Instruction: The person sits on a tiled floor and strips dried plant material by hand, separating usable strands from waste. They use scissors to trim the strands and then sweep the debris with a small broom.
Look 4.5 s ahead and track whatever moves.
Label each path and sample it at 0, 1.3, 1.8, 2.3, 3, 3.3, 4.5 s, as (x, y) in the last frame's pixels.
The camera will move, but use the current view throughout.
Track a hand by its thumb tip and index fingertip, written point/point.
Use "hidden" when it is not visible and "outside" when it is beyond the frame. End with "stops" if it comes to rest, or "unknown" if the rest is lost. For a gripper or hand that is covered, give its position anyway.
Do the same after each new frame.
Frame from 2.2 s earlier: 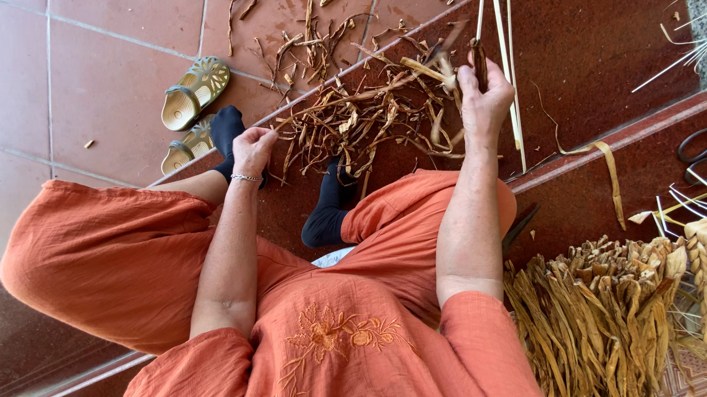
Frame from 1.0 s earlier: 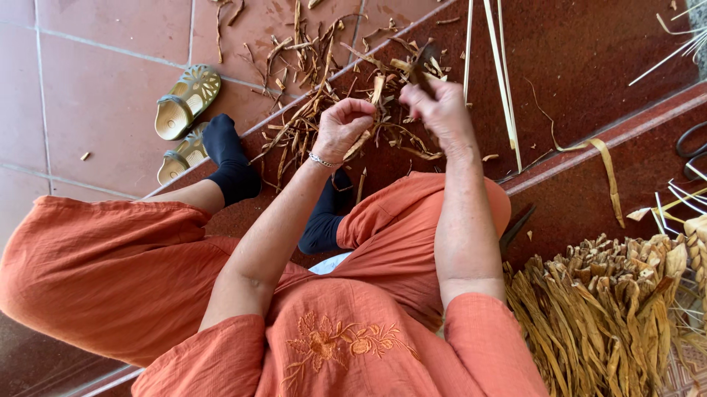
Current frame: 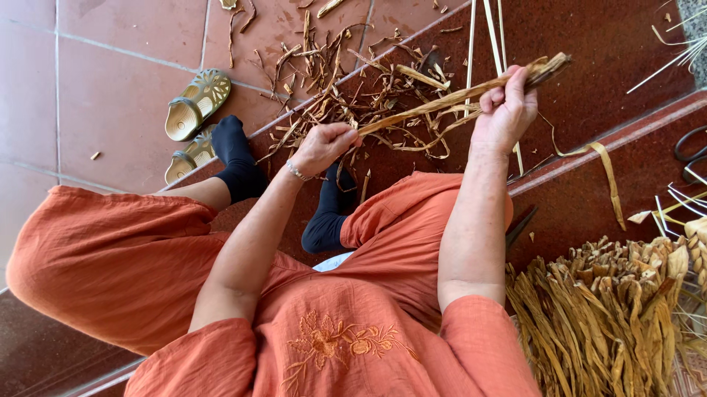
small bunch of dried plant strands: (486, 90) (514, 97) (404, 100) (437, 89) (529, 97) (521, 94) (435, 105)
left hand: (358, 134)/(360, 143) (353, 143)/(355, 126) (378, 122)/(374, 112) (373, 137)/(379, 147) (355, 142)/(358, 135) (380, 149)/(395, 127) (281, 124)/(284, 122)
right hand: (521, 66)/(507, 69) (509, 75)/(502, 86) (396, 102)/(391, 103) (436, 85)/(432, 90) (540, 68)/(537, 68) (530, 63)/(526, 53) (428, 123)/(435, 116)

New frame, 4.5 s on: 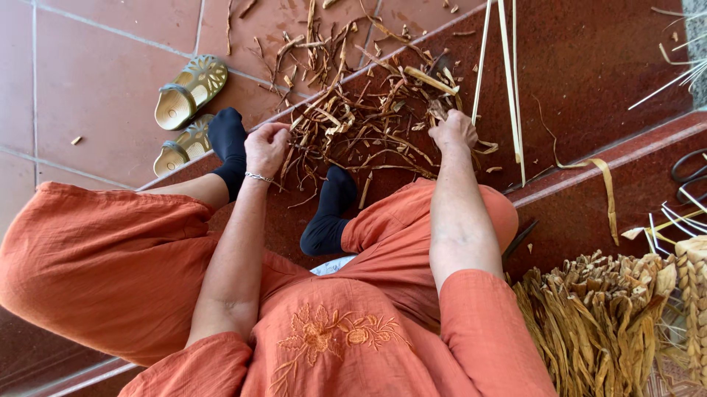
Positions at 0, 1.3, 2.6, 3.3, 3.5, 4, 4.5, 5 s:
small bunch of dried plant strands: (444, 112) (476, 135) (466, 162) (385, 218) (429, 232) (574, 202) (519, 205) (578, 226)
left hand: (287, 124)/(290, 122) (297, 110)/(297, 92) unknown
right hand: (435, 131)/(443, 123) (517, 121)/(504, 122) outside (576, 172)/(555, 223) outside/(647, 251) outside outside outside

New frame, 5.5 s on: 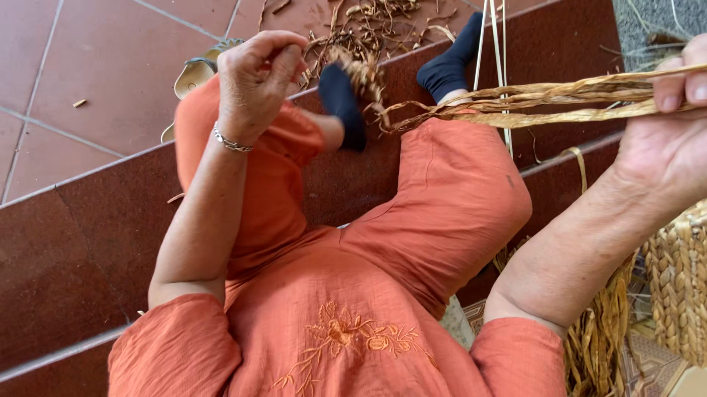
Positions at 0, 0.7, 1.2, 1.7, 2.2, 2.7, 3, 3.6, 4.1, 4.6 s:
small bunch of dried plant strands: (574, 97) (653, 109) outside (560, 56) (516, 47) (546, 61) (537, 80) (523, 126) (574, 86) (577, 60)
large black scissors: hidden hidden hidden hidden hidden (601, 294) (601, 294) (601, 294) (601, 294) (507, 252)
left hand: (295, 48)/(301, 41) (347, 76)/(358, 69) (545, 34)/(566, 2) (571, 51)/(584, 9) (544, 24)/(544, 2) (590, 46)/(591, 58) (575, 79)/(564, 83) (561, 122)/(553, 129) (605, 98)/(585, 98) (612, 69)/(597, 75)
right hand: outside outside outside (529, 47)/(508, 61) (507, 45)/(481, 48) (548, 84)/(534, 72) (597, 112)/(604, 90) (623, 141)/(626, 131) (588, 186)/(582, 186) (474, 270)/(499, 267)

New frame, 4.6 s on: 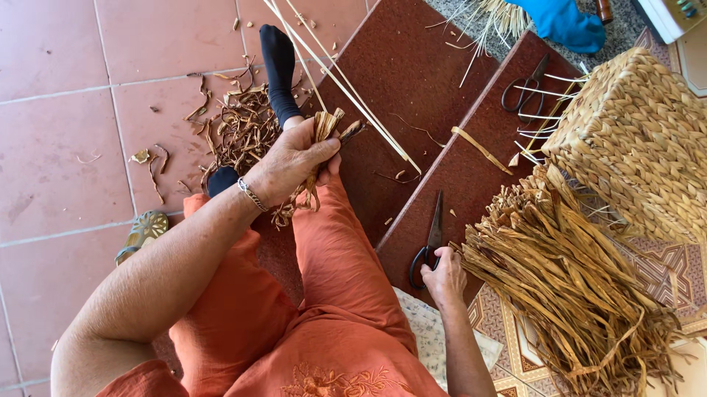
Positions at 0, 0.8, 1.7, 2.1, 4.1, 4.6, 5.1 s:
small bunch of dried plant strands: (315, 149) (291, 148) (286, 136) (219, 95) hidden hidden hidden
large black scissors: (431, 243) (350, 214) (377, 175) (437, 242) (299, 168) (423, 259) (404, 277)
left hand: (337, 141)/(336, 146) (310, 143)/(307, 132) (300, 136)/(305, 130) (233, 91)/(238, 74) unknown
right hand: (425, 267)/(441, 253) (375, 249)/(353, 189) (368, 199)/(375, 176) (422, 253)/(442, 241) (294, 194)/(311, 179) (410, 275)/(433, 262) (403, 300)/(424, 283)

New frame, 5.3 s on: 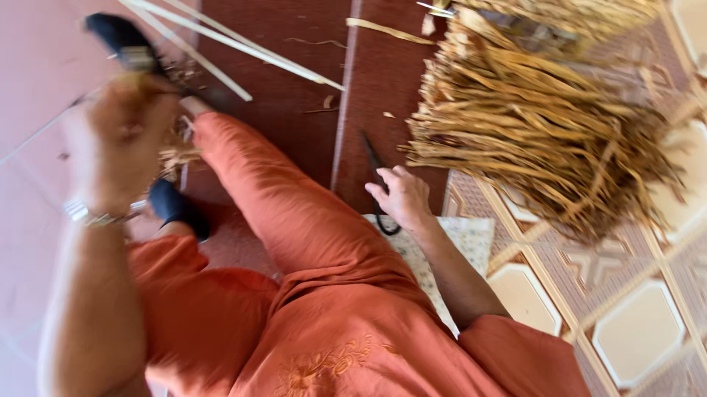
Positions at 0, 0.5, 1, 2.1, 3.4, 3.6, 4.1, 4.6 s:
small bunch of dried plant strands: (160, 127) (243, 124) (239, 119) outside hidden hidden hidden hidden
left hand: (168, 99)/(166, 98) (258, 115)/(257, 103) (259, 120)/(256, 103) (205, 132)/(203, 111) (204, 139)/(208, 119) (201, 144)/(200, 125) (127, 141)/(120, 125) (119, 156)/(111, 143)
right hand: (369, 188)/(380, 175) (269, 140)/(269, 133) (242, 145)/(238, 121) (685, 90)/(682, 100) (447, 75)/(462, 51) (445, 69)/(463, 42) (425, 78)/(449, 42) (424, 82)/(448, 45)

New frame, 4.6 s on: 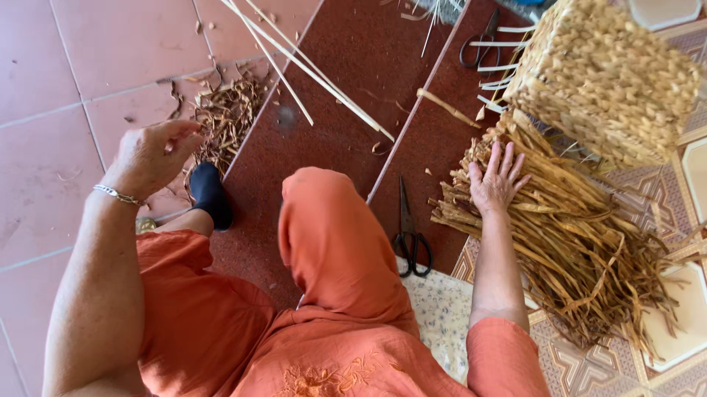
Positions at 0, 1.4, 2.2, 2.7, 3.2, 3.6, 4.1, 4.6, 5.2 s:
single flat dried plant strip: (443, 105) (433, 100) (350, 149) (337, 143) (345, 155) (343, 148) (283, 146) (145, 87) (145, 87)
long thin white stick: (271, 61) (271, 61) (271, 61) (271, 61) (271, 61) (271, 61) (271, 61) (271, 61) outside
left hand: (199, 140)/(196, 128) (177, 165)/(178, 153) (184, 167)/(185, 157) (176, 166)/(176, 158) (172, 165)/(174, 153) (173, 161)/(172, 152) (170, 155)/(171, 148) (175, 161)/(176, 152) (183, 156)/(186, 150)
right hand: (469, 160)/(498, 137) (465, 112)/(467, 102) (358, 158)/(356, 156) (365, 136)/(371, 136) (365, 173)/(368, 175) (365, 147)/(367, 149) (273, 144)/(280, 144) (287, 92)/(287, 70) (289, 91)/(289, 77)

